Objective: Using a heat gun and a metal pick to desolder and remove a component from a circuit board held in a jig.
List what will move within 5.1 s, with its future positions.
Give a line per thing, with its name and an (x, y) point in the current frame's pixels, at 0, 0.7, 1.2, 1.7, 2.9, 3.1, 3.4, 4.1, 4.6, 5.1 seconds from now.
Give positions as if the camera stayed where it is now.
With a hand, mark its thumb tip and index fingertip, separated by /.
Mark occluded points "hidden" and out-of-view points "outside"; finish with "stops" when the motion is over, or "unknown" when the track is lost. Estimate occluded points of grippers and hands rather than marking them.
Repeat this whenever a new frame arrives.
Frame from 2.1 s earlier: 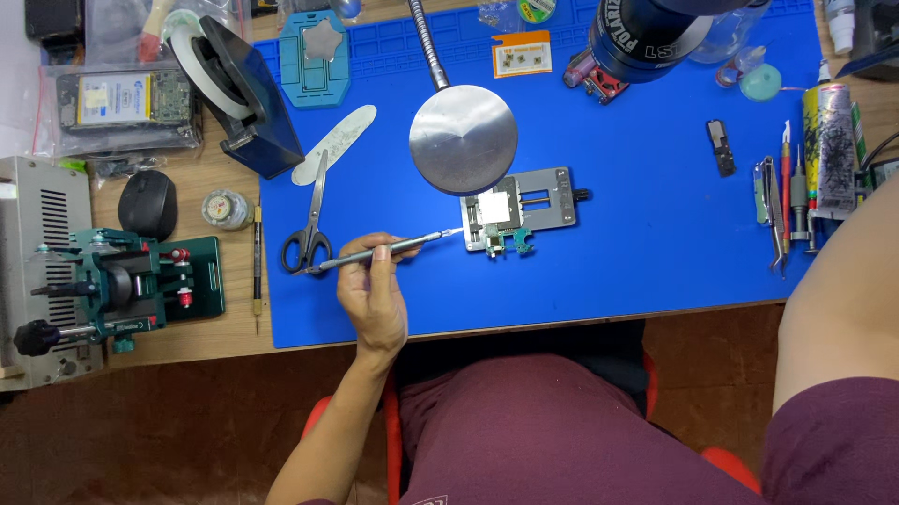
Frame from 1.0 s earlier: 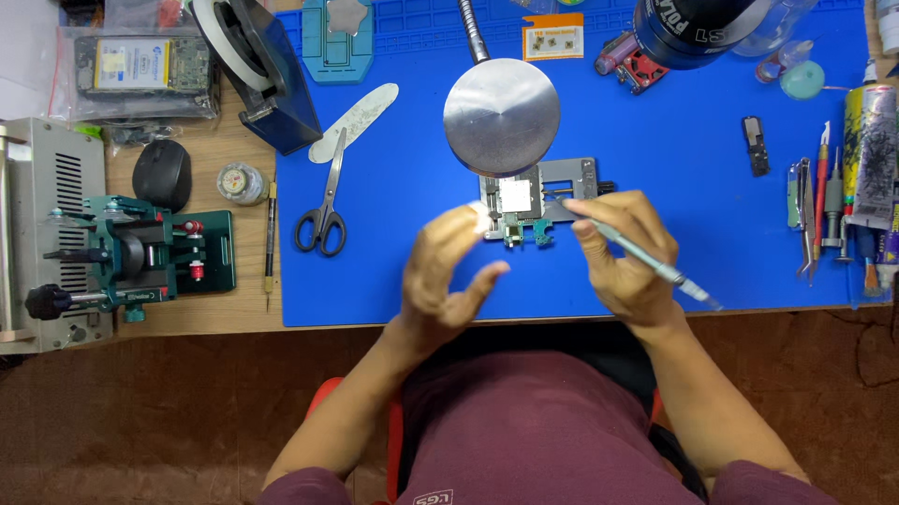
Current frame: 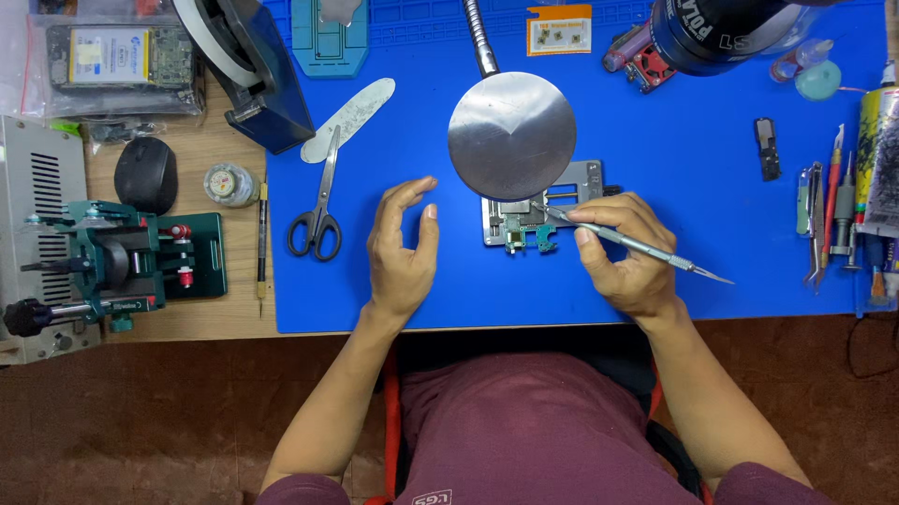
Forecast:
double-ended metal pick: (635, 244) (630, 228) (635, 231) (618, 260) (646, 252) (645, 252) (639, 249) (632, 240) (625, 244) (613, 251)
right hand: (581, 222)/(570, 220) (587, 205)/(575, 198) (593, 208)/(580, 204) (557, 238)/(553, 237) (590, 241)/(587, 239) (589, 241)/(586, 239) (584, 239)/(581, 238) (581, 239)/(577, 231) (573, 244)/(571, 234) (558, 250)/(557, 239)

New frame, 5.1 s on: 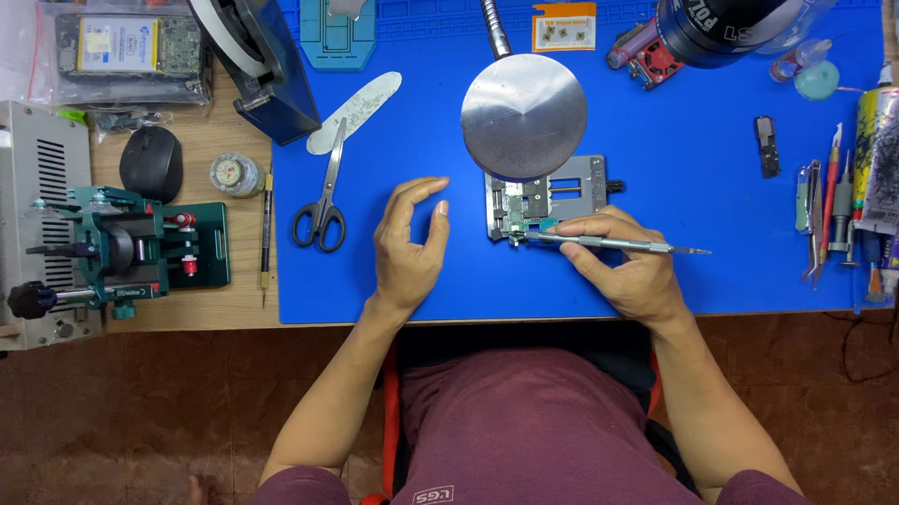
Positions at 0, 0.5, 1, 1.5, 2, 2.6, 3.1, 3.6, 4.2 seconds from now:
double-ended metal pick: (615, 243) (633, 242) (642, 276) (605, 310) (596, 281) (611, 280) (584, 302) stops
left hand: (440, 202)/(444, 184) (446, 205)/(449, 188) (468, 224)/(471, 216) (464, 224)/(471, 218) (451, 218)/(462, 212) (474, 235)/(465, 237) (499, 237)/(473, 249) (474, 229)/(463, 241) (494, 240)/(474, 246)
right hand: (562, 242)/(561, 231) (589, 238)/(588, 231) (587, 262)/(590, 262) (555, 284)/(554, 281) (548, 267)/(544, 263) (558, 263)/(558, 261) (543, 286)/(538, 285) (538, 277)/(545, 272) (537, 277)/(546, 275)

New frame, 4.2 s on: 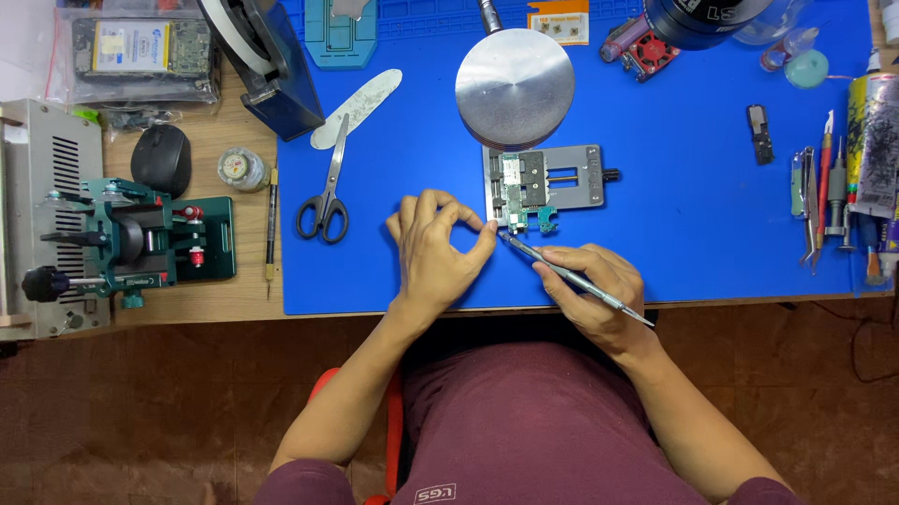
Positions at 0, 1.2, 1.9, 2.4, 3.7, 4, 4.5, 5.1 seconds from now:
double-ended metal pick: (579, 281) (567, 274) (566, 268) (554, 274) (543, 267) (542, 266) (627, 210) (633, 207)
small dark chip: (503, 233) (486, 233) (480, 228) (479, 224) (467, 226) (466, 227) (563, 151) (563, 150)
left hand: (493, 228)/(474, 235) (474, 244)/(475, 237) (466, 229)/(478, 200) (466, 227)/(478, 200) (448, 215)/(459, 195) (431, 201)/(440, 179) stops
right hand: (535, 261)/(544, 258) (536, 263)/(534, 253) (543, 266)/(551, 256) (541, 272)/(547, 266) (534, 272)/(544, 263) (539, 272)/(549, 263) (616, 215)/(634, 216) (627, 207)/(641, 206)

